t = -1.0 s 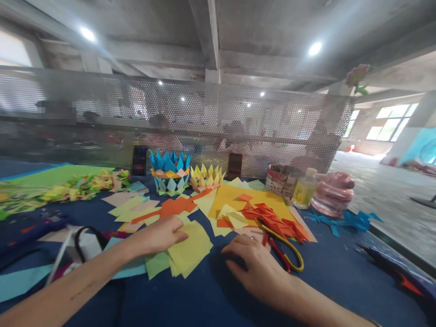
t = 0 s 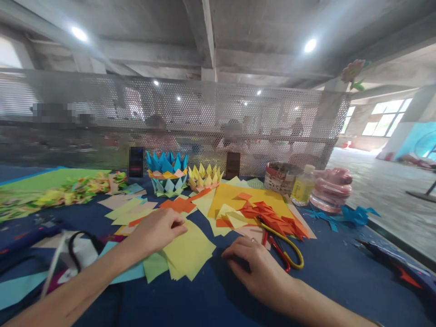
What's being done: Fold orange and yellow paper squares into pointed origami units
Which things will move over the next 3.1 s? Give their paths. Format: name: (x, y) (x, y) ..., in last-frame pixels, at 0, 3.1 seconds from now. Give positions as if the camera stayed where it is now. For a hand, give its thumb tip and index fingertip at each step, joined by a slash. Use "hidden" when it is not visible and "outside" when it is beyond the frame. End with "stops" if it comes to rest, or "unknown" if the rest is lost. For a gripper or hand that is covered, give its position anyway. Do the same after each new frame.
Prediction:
left hand: (187, 229)/(182, 223) (189, 238)/(180, 251)
right hand: (230, 258)/(220, 261) (236, 161)/(241, 160)

